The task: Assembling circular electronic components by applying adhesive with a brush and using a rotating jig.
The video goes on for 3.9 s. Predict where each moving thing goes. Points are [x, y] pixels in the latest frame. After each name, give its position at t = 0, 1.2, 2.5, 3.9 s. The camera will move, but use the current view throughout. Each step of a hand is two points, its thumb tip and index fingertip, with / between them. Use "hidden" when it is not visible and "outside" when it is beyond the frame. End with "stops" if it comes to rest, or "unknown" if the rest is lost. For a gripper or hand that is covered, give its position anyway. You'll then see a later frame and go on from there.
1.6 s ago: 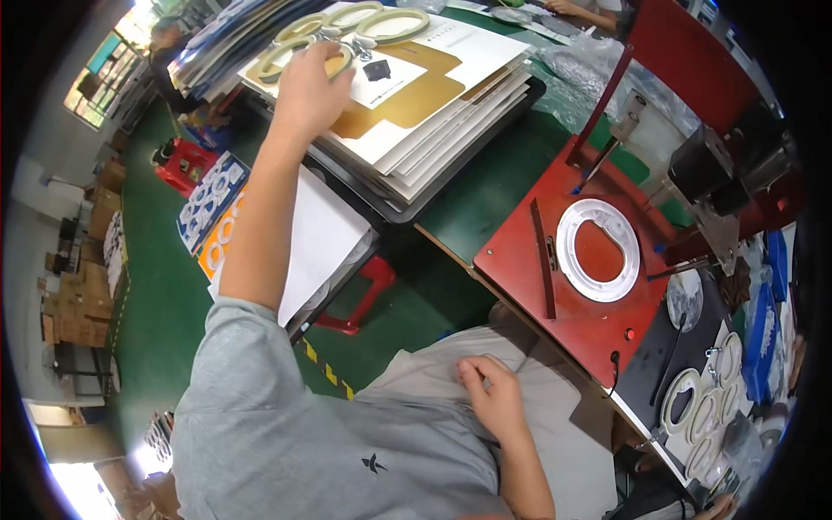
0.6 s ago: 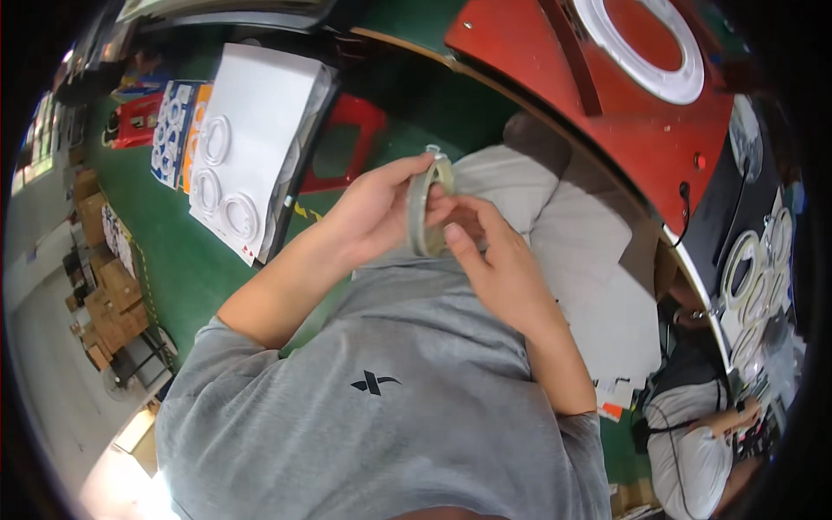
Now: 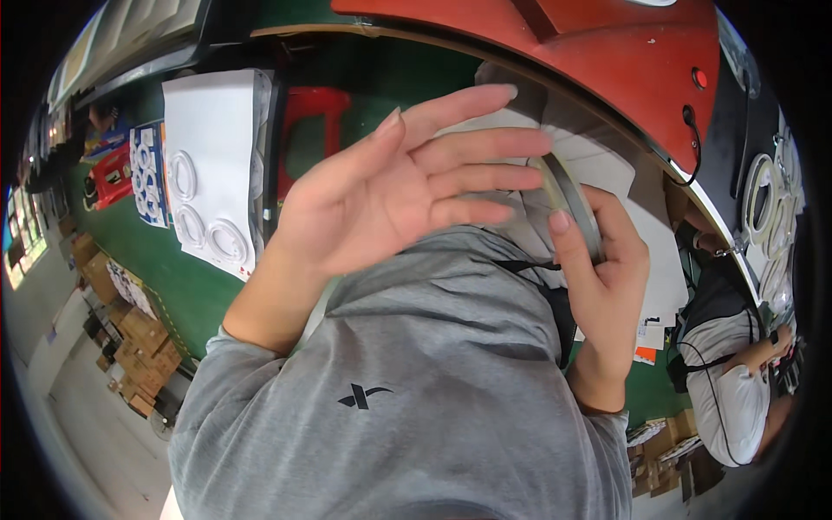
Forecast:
cream toothed ring with grey band: [569, 208] [552, 251] [543, 251] [544, 257]
left hand: [401, 98]/[499, 106] [519, 223]/[563, 111] [526, 226]/[569, 136] [532, 229]/[581, 153]
right hand: [552, 213]/[561, 193] [548, 229]/[565, 195] [544, 225]/[557, 198] [546, 227]/[562, 210]

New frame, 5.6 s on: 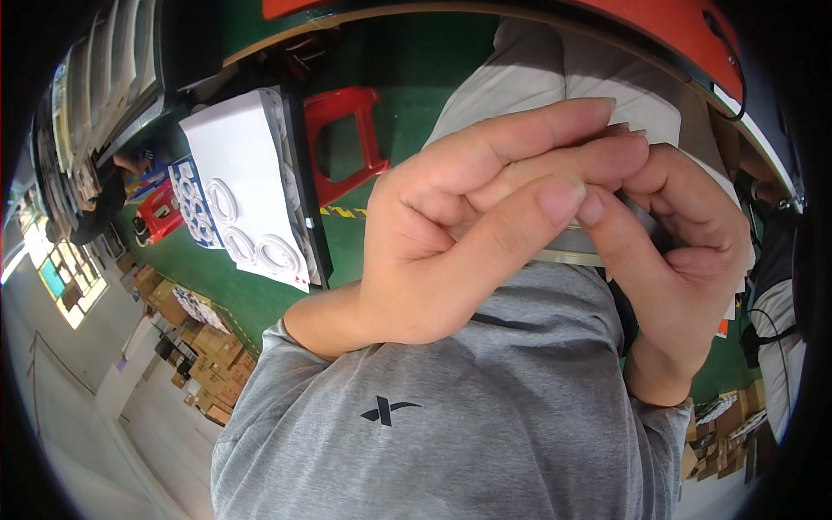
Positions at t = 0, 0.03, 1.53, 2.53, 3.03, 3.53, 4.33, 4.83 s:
left hand: [557, 192]/[591, 97] [556, 191]/[591, 97] [553, 170]/[581, 85] [541, 188]/[572, 86] [537, 194]/[572, 72] [541, 188]/[572, 67] [535, 194]/[573, 66] [534, 196]/[571, 62]
right hand: [584, 201]/[597, 180] [584, 202]/[596, 180] [586, 185]/[593, 169] [586, 197]/[593, 168] [587, 194]/[596, 161] [592, 194]/[601, 168] [588, 194]/[600, 165] [588, 189]/[596, 162]

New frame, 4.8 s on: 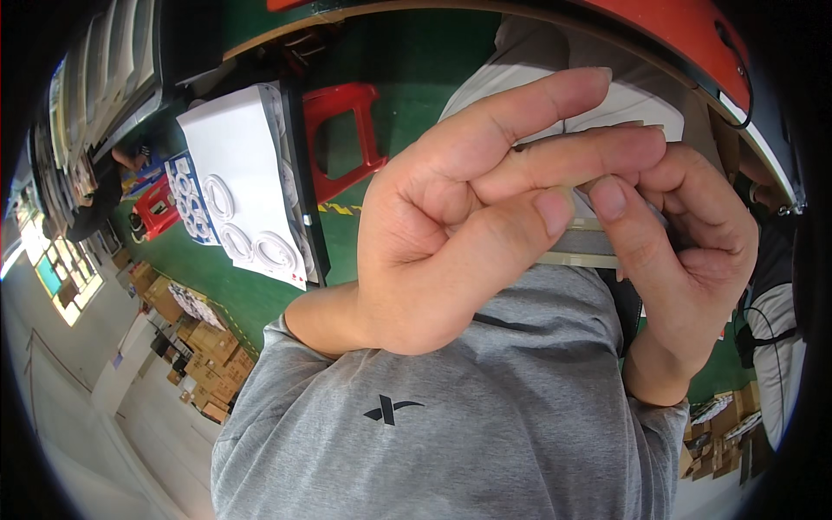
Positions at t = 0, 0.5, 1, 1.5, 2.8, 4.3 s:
cream toothed ring with grey band: [582, 243] [579, 242] [583, 245] [589, 242] [570, 258] [587, 249]
left hand: [543, 199]/[584, 66] [548, 187]/[582, 65] [546, 186]/[578, 59] [560, 220]/[600, 83] [554, 197]/[602, 82] unknown
right hand: [596, 193]/[605, 166] [600, 190]/[610, 171] [607, 185]/[613, 175] [607, 182]/[612, 169] [623, 186]/[617, 181] [609, 192]/[617, 170]

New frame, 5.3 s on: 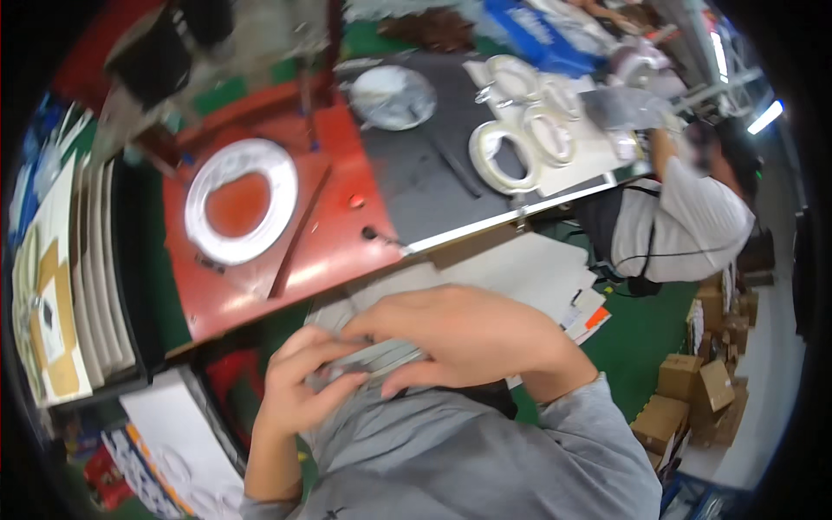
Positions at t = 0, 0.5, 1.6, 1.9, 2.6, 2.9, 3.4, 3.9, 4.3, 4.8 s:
cream toothed ring with grey band: [383, 360] [403, 318] [398, 304] [394, 303] [365, 289] [329, 292] [348, 297] [323, 305] [328, 300] [304, 304]
black adhesive brush: [449, 159] [449, 159] [449, 159] [449, 159] [431, 146] [434, 126] [448, 110] [417, 85] [416, 85] [462, 98]
left hand: [360, 377]/[359, 346] [336, 353]/[332, 322] [332, 350]/[325, 320] [333, 351]/[319, 314] [315, 339]/[289, 303] [283, 341]/[258, 309] [286, 340]/[266, 305] [271, 346]/[248, 313] [280, 342]/[261, 307] [254, 335]/[233, 301]
right hand: [389, 384]/[360, 335] [402, 346]/[396, 285] [418, 310]/[446, 251] [433, 286]/[466, 227] [438, 173]/[448, 159] [450, 157]/[457, 154] [465, 127]/[466, 123] [438, 99]/[440, 95] [443, 99]/[444, 95] [498, 124]/[489, 116]

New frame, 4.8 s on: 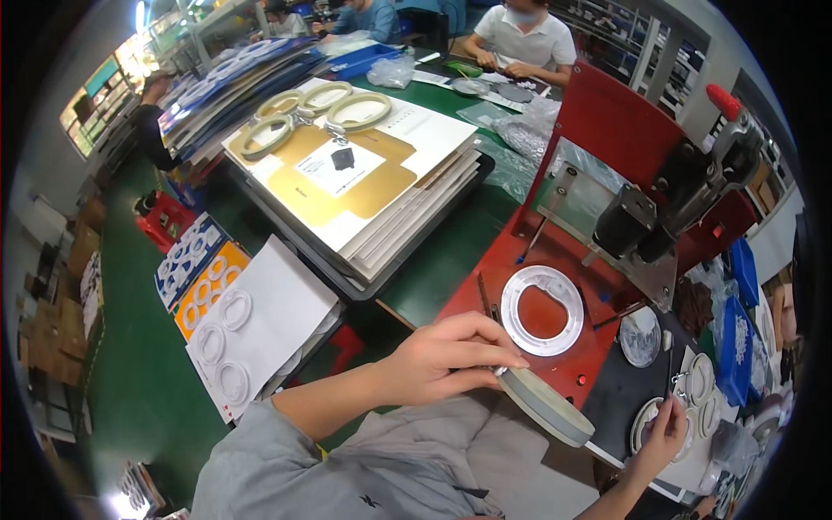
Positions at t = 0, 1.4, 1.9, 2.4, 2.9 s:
cream toothed ring with grey band: [546, 404] [502, 441] [504, 443] [495, 432] [509, 385]
black adhesive brush: [670, 372] [554, 411] [572, 457] [661, 391] [637, 380]
left hand: [495, 384]/[520, 362] [463, 388]/[490, 376] [472, 407]/[490, 387] [456, 397]/[477, 379] [465, 367]/[487, 342]
right hand: [669, 404]/[669, 394] [570, 436]/[577, 418] [606, 493]/[608, 472] [661, 420]/[662, 411] [634, 400]/[643, 393]

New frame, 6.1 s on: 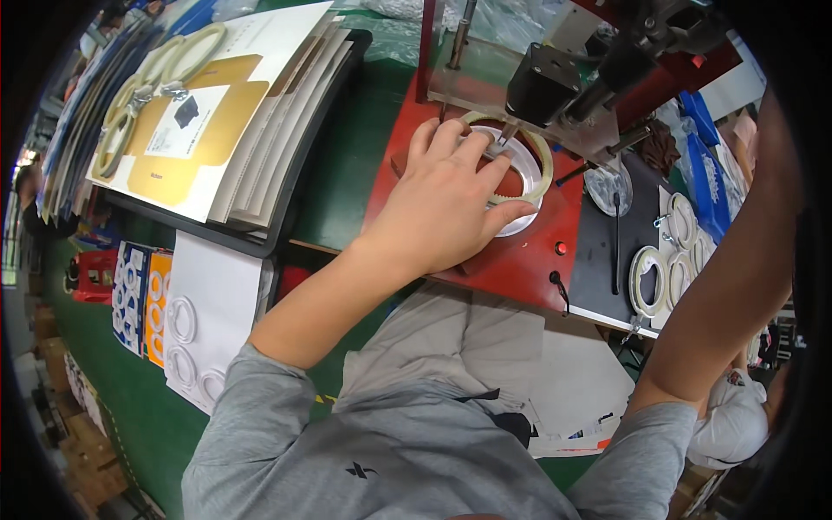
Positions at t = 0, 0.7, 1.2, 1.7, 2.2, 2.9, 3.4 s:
cream toothed ring with grey band: [504, 160] [528, 151] [521, 147] [528, 152] [528, 152] [528, 152] [522, 148]
left hand: [536, 211]/[524, 169] [553, 194]/[531, 156] [540, 190]/[534, 152] [435, 194]/[414, 152] [427, 192]/[406, 152] [425, 192]/[393, 134] [478, 189]/[493, 171]

